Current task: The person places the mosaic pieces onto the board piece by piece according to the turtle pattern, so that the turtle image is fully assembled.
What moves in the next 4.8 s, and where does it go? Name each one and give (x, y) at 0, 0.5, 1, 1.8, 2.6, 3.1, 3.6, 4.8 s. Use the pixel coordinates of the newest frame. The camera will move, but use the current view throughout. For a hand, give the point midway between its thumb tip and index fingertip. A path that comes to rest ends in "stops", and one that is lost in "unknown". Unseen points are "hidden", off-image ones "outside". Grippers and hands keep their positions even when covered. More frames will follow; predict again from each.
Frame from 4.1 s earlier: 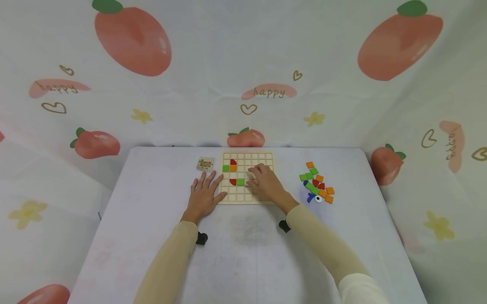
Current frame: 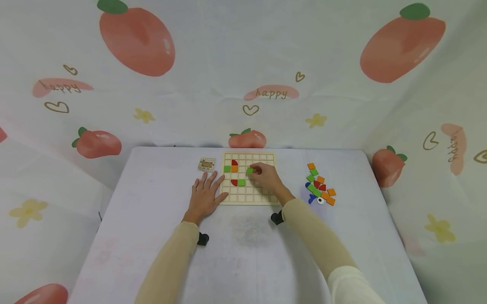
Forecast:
green square tile: (250, 171) (236, 173) stops
right hand: (247, 171) (232, 173) stops

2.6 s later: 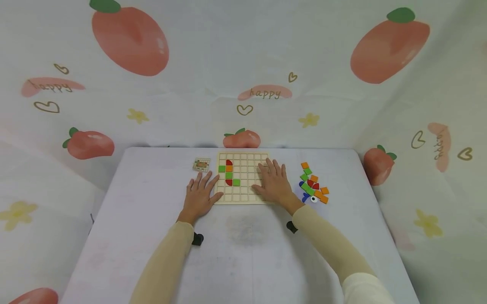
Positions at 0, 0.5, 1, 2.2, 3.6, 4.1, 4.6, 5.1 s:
blue semicircle tile: (301, 183) (301, 183) (301, 183) (300, 183) (268, 178) (249, 181) (239, 187) (236, 190)

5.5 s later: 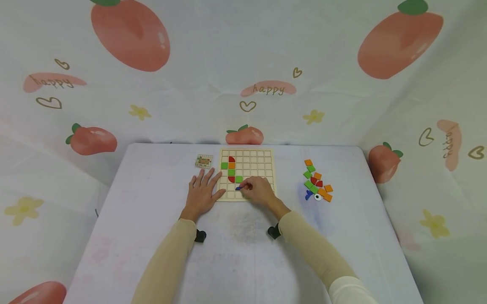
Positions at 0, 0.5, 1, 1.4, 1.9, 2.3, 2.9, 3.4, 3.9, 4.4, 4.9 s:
orange square tile: (308, 163) (308, 163) (308, 163) (308, 163) (308, 163) (308, 163) (308, 163) (304, 162) (291, 163) (268, 163) (247, 169)
right hand: (239, 190) (245, 185) (261, 176) (282, 171) (297, 168) (302, 164) (308, 164) (304, 164) (290, 162) (265, 164) (243, 171)

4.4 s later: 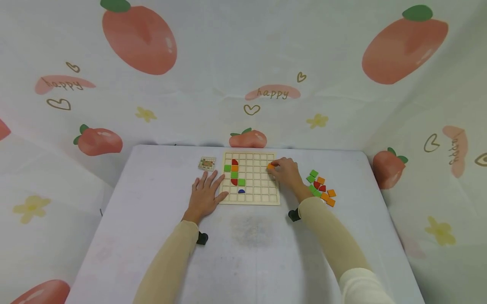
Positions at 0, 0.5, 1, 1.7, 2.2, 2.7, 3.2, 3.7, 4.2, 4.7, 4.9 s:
orange square tile: (271, 166) (250, 172) (242, 173) stops
right hand: (268, 167) (247, 173) (238, 175) (239, 177) (245, 169) (267, 162) (288, 166) (305, 172) (310, 180) (305, 182) (301, 180)

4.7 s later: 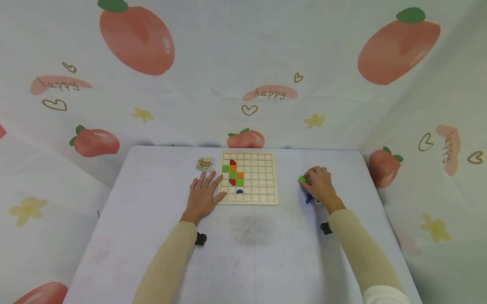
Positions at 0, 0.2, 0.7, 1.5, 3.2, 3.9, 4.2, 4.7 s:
green square tile: (302, 180) (299, 178) (283, 173) (251, 172) (247, 175) stops
right hand: (302, 181) (298, 179) (281, 174) (248, 174) (260, 167) (294, 171) (304, 176) (313, 182)

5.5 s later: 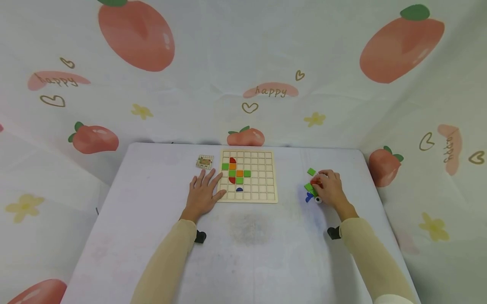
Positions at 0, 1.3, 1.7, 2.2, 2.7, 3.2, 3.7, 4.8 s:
red quarter-circle tile: (314, 181) (282, 168) (263, 168) (250, 164) (241, 165) stops
right hand: (313, 184) (278, 167) (258, 169) (243, 165) (236, 166) (241, 166) (243, 162) (281, 164)

